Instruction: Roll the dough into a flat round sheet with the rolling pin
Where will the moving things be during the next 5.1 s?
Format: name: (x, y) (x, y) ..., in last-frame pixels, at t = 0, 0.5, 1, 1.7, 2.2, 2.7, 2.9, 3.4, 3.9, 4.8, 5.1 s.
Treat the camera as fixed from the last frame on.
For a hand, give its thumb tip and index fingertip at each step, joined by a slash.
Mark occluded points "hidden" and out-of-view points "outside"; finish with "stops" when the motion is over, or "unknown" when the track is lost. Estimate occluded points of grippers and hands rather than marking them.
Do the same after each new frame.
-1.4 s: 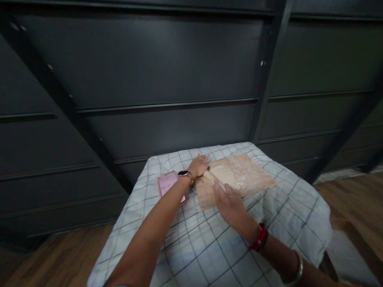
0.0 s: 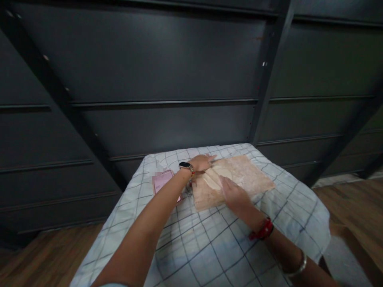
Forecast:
wooden rolling pin: (215, 177) (205, 183) (206, 179) (218, 176) (214, 183) (210, 185) (207, 185) (224, 175) (222, 176) (225, 184) (225, 189)
left hand: (209, 165)/(215, 157) (197, 171)/(202, 166) (201, 162)/(203, 163) (216, 154)/(213, 154) (208, 169)/(211, 162) (203, 171)/(208, 166) (201, 171)/(204, 166) (214, 168)/(217, 157) (212, 170)/(214, 160) (213, 182)/(216, 169) (214, 189)/(216, 177)
right hand: (225, 189)/(219, 179) (207, 205)/(199, 195) (220, 191)/(208, 181) (227, 184)/(225, 177) (225, 197)/(220, 184) (223, 205)/(212, 192) (223, 205)/(210, 195) (238, 178)/(229, 171) (234, 168)/(228, 166) (237, 185)/(234, 179) (240, 194)/(235, 185)

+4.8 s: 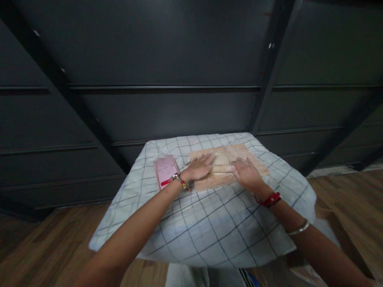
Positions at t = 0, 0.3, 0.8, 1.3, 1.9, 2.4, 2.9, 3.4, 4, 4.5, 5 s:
wooden rolling pin: (222, 169) (222, 174) (220, 159) (217, 164) (217, 164) (217, 166) (215, 167) (214, 174) (217, 168) (218, 169) (219, 177)
left hand: (211, 167)/(214, 155) (212, 173)/(214, 163) (209, 152)/(207, 142) (208, 154)/(207, 146) (209, 154)/(210, 146) (208, 157)/(210, 149) (210, 159)/(210, 150) (210, 163)/(211, 153) (210, 159)/(210, 149) (210, 160)/(209, 152) (212, 168)/(215, 156)
right hand: (233, 170)/(231, 166) (235, 178)/(231, 170) (235, 161)/(230, 157) (224, 152)/(221, 150) (227, 156)/(225, 150) (227, 161)/(223, 155) (227, 166)/(219, 161) (223, 171)/(214, 165) (225, 158)/(221, 151) (223, 159)/(220, 152) (226, 181)/(226, 175)

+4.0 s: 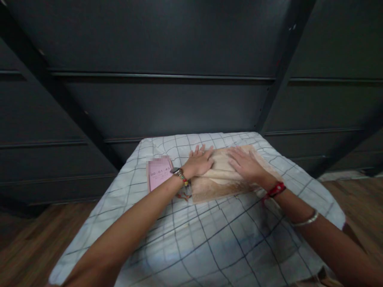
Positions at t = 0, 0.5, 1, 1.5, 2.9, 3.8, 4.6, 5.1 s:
wooden rolling pin: (221, 175) (221, 176) (223, 187) (228, 164) (232, 172) (233, 172) (231, 171) (237, 175)
left hand: (212, 164)/(213, 151) (213, 165)/(211, 155) (215, 175)/(218, 161) (222, 154)/(220, 149) (225, 164)/(225, 156) (224, 165)/(221, 156) (223, 163)/(218, 159) (230, 170)/(226, 157)
right hand: (230, 164)/(225, 155) (228, 164)/(224, 156) (231, 193)/(232, 185) (235, 163)/(232, 161) (236, 163)/(227, 158) (233, 163)/(225, 155) stops

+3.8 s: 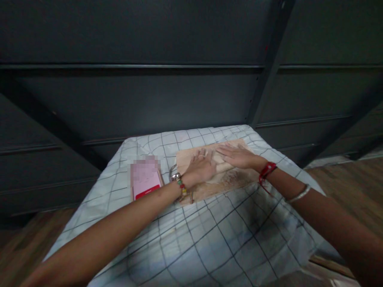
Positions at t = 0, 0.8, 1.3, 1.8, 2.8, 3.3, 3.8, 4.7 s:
wooden rolling pin: (223, 167) (221, 166) (227, 170) (228, 174) (220, 175) (208, 159) (208, 152) (208, 160)
left hand: (213, 161)/(211, 151) (212, 159)/(207, 155) (219, 165)/(215, 152) (221, 170)/(219, 157) (207, 167)/(202, 151) (197, 151)/(198, 144) (198, 134)/(198, 132) (200, 154)/(201, 151)
right hand: (222, 158)/(214, 150) (219, 156)/(213, 147) (220, 159)/(212, 148) (223, 163)/(214, 153) (234, 177)/(228, 167) (215, 153)/(212, 144) (213, 138)/(212, 139) (215, 155)/(213, 152)

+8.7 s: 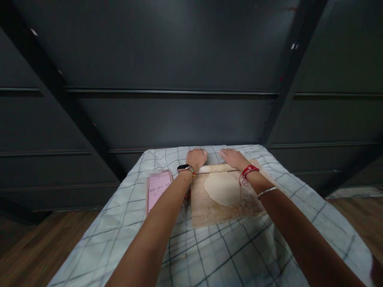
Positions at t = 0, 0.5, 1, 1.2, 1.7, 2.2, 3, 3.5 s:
wooden rolling pin: (215, 168) (217, 169) (220, 180) (222, 184) (218, 176) (217, 167) (218, 177) (221, 184)
left hand: (205, 152)/(204, 155) (207, 159)/(206, 160) (211, 177)/(211, 176) (214, 185)/(213, 176) (208, 169)/(205, 172) unknown

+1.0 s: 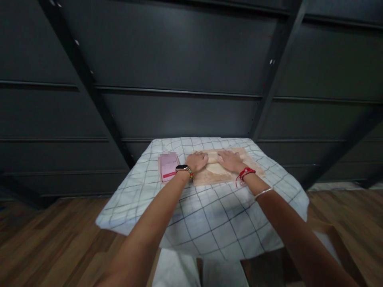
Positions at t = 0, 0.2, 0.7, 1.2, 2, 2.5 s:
right hand: (217, 158)/(217, 155) (218, 165)/(219, 158) (215, 152)/(216, 152) (213, 143)/(214, 145) (215, 156)/(217, 155) (219, 162)/(219, 158)

